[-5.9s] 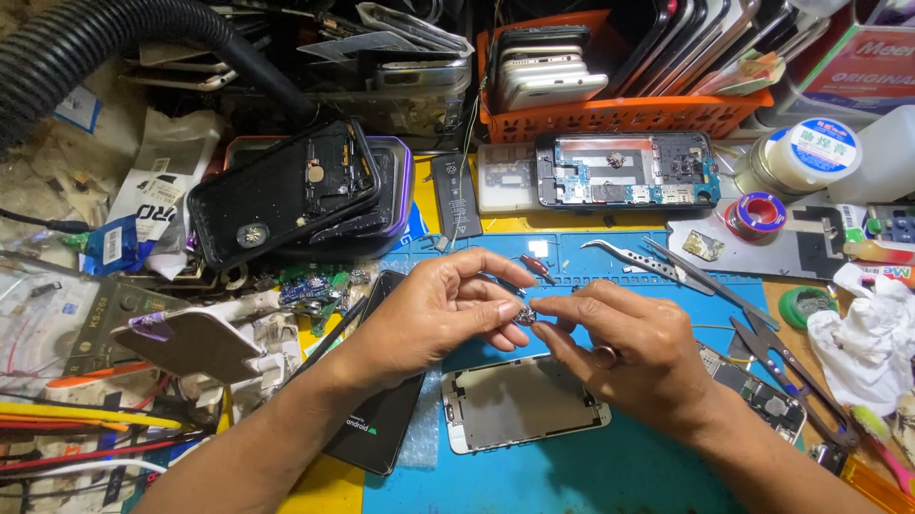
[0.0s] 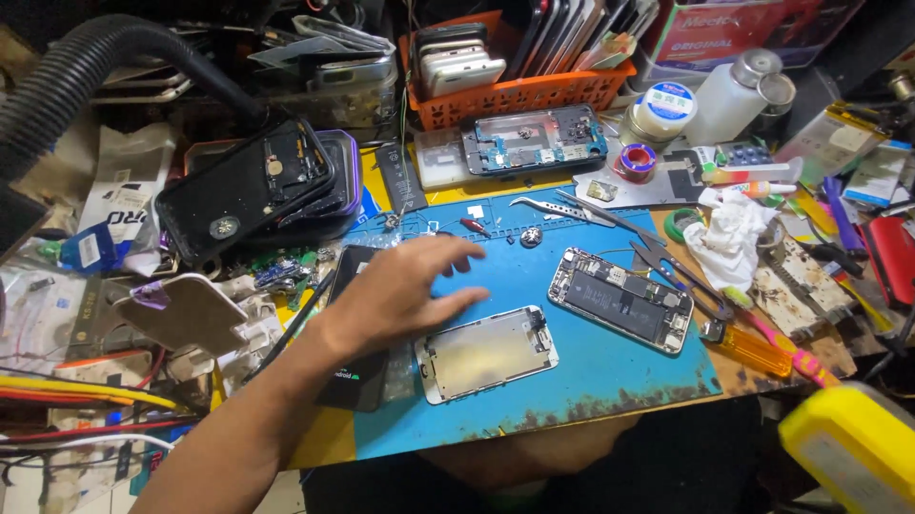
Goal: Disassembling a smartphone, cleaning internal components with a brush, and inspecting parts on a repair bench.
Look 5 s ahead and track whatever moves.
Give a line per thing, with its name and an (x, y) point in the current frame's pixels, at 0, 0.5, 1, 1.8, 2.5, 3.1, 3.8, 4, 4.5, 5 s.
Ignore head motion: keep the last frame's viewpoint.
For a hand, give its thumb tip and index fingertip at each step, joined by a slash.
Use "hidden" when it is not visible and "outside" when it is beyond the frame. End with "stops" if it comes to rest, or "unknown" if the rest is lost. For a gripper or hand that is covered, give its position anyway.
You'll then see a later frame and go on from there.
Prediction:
yellow plastic box with clear lid: hidden (481, 219) (486, 225) (482, 240) (486, 233) stops
blue-handled tool: hidden hidden (454, 230) (453, 232) (453, 234) (479, 226) stops
left hand: (480, 294)/(485, 259) (432, 225)/(411, 160) (463, 273)/(439, 184) (452, 291)/(434, 195) (458, 292)/(418, 144) (456, 282)/(443, 169) (465, 280)/(453, 209) (466, 264)/(455, 210) (468, 244)/(459, 215) (480, 254)/(467, 211)

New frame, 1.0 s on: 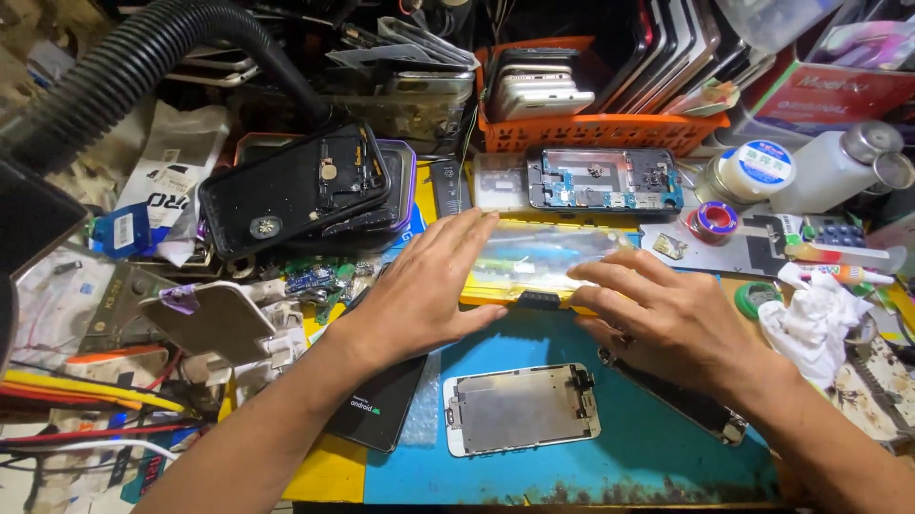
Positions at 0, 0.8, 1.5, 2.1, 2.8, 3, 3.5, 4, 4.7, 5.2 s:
blue-handled tool: (503, 266) (504, 269) (505, 273) (535, 269) (535, 269) (535, 269) (533, 269) (539, 265) (534, 256) (531, 256)
left hand: (505, 313)/(496, 214) (490, 330)/(488, 225) (500, 336)/(488, 174) (497, 323)/(508, 203) (509, 324)/(508, 245) (512, 306)/(509, 245) (518, 284)/(512, 251) (528, 297)/(522, 249) (543, 267)/(533, 247) (542, 290)/(544, 272)
right hand: (579, 315)/(579, 299) (575, 328)/(549, 249) (607, 294)/(597, 241) (592, 173)/(622, 152) (580, 287)/(583, 257) (585, 288)/(578, 270) (584, 275)/(577, 256) (585, 268)/(589, 257) (556, 271)/(577, 264) (555, 285)/(568, 277)

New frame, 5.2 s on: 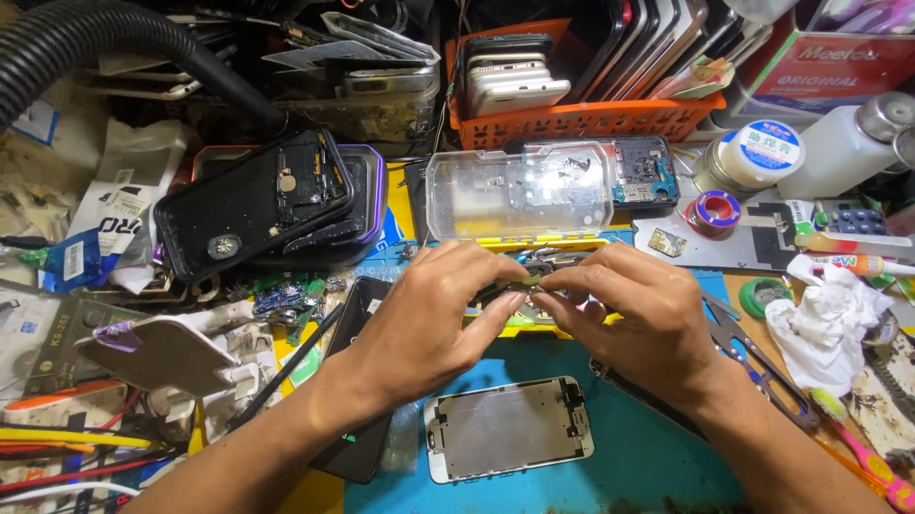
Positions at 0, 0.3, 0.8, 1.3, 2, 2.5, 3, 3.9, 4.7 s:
tiny metal phone part: (525, 290) (518, 303) stops
left hand: (519, 304)/(522, 284) (515, 304)/(518, 310) (503, 306)/(504, 315) (506, 311)/(507, 315) (507, 314)/(510, 307) (506, 314)/(514, 304) (509, 317)/(518, 303) (506, 311)/(509, 306) (504, 310)/(511, 306)
right hand: (534, 297)/(548, 289) (516, 319)/(526, 301) (522, 312)/(528, 303) (517, 321)/(519, 300) stops

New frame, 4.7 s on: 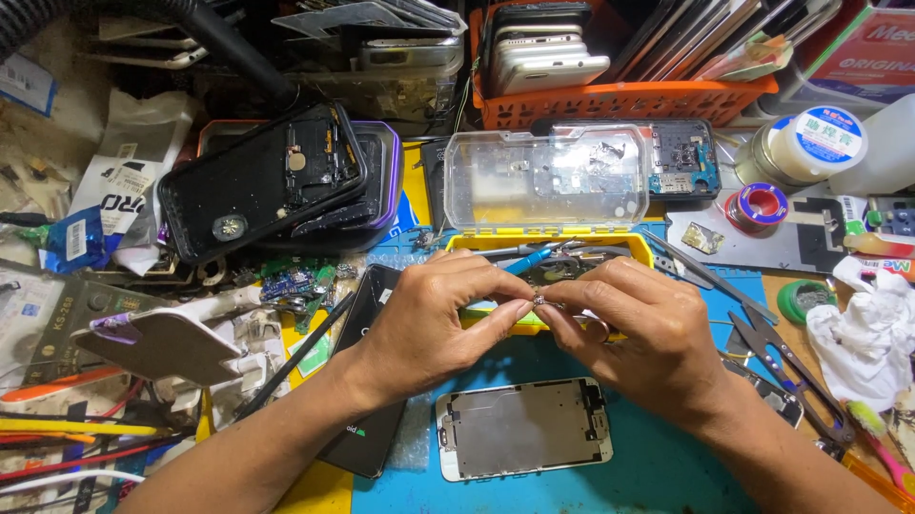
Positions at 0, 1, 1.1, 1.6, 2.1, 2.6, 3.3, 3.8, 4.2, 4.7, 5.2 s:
dark round magnet with screws: hidden hidden hidden (562, 267) (562, 267) (567, 267) (550, 295) (539, 284) (531, 288) (531, 292) (535, 296)
left hand: (526, 306)/(534, 301) (516, 308)/(516, 299) (517, 309)/(516, 298) (519, 308)/(514, 296) (517, 308)/(543, 268) (516, 309)/(545, 266) (514, 303)/(522, 279) (514, 282)/(532, 279) (510, 287)/(497, 303) (515, 298)/(496, 308) (524, 314)/(507, 320)
right hand: (538, 313)/(545, 297) (585, 286)/(584, 268) (576, 283)/(586, 268) (585, 275)/(580, 256) (585, 270)/(586, 268) (582, 281)/(588, 271) (593, 307)/(583, 319) (591, 292)/(570, 311) (566, 289)/(566, 280) (559, 298)/(560, 281) (558, 292)/(557, 302)

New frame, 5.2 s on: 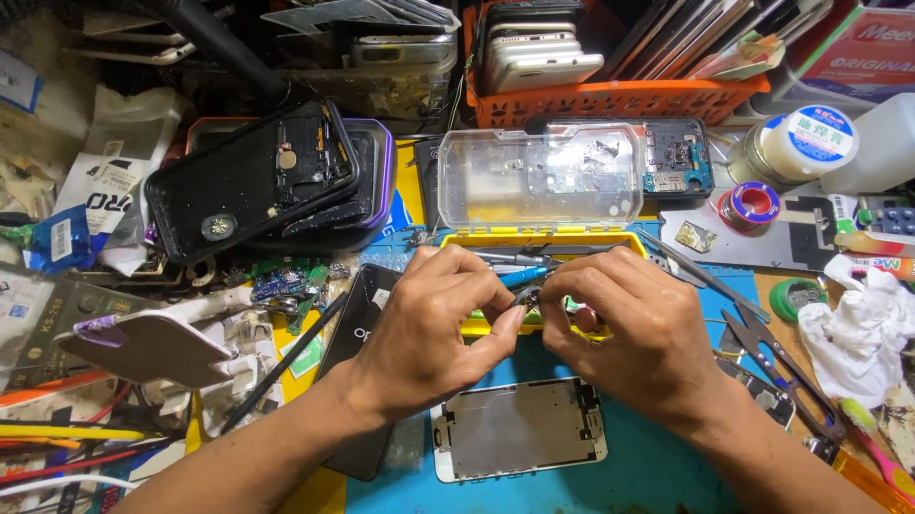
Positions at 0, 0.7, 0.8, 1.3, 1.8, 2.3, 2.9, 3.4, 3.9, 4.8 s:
left hand: (517, 314)/(500, 320) (516, 310)/(503, 312) (514, 305)/(500, 307) (511, 302)/(492, 311) (507, 293)/(496, 298) (510, 294)/(505, 289) (515, 302)/(509, 293) (516, 302)/(512, 294) (520, 305)/(513, 304) (500, 292)/(471, 304)
right hand: (550, 291)/(549, 302) (565, 298)/(563, 297) (575, 294)/(571, 295) (560, 293)/(563, 295) (558, 295)/(557, 288) (550, 300)/(560, 293) (556, 295)/(563, 301) (553, 301)/(565, 297) (553, 298)/(563, 296) (563, 360)/(568, 372)

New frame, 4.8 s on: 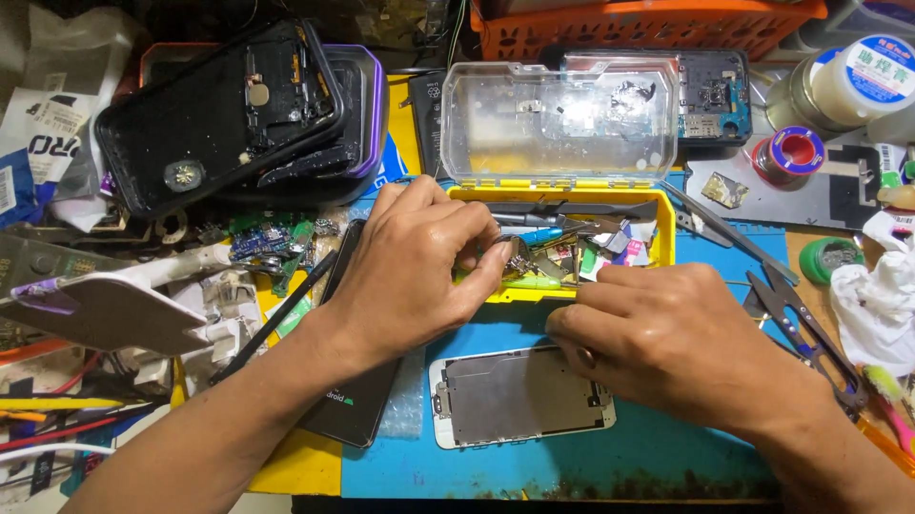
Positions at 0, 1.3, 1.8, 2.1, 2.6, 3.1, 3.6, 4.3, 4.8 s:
yellow plastic box with clear lid: (558, 240) (555, 217) stops
dark round magnet with screws: (515, 254) (502, 233) stops
dark precision screwdriver: hidden (579, 327) (576, 325) (603, 310) (604, 309) (606, 313) (609, 304) (670, 411) (660, 408)
blue-handled tool: (538, 237) (531, 210) stops
left hand: (504, 250)/(472, 264) (529, 269)/(495, 207) (533, 296)/(527, 268) (548, 331)/(532, 304) (540, 319)/(529, 315) (543, 319)/(531, 315) (554, 341)/(542, 284) (548, 450)/(603, 399) (556, 439)/(598, 399)
right hand: (571, 324)/(577, 338) (584, 305)/(616, 280) (586, 305)/(613, 284) (644, 295)/(708, 275) (652, 294)/(685, 289) (637, 313)/(688, 289) (632, 302)/(688, 240) (673, 424)/(726, 380) (655, 421)/(697, 384)

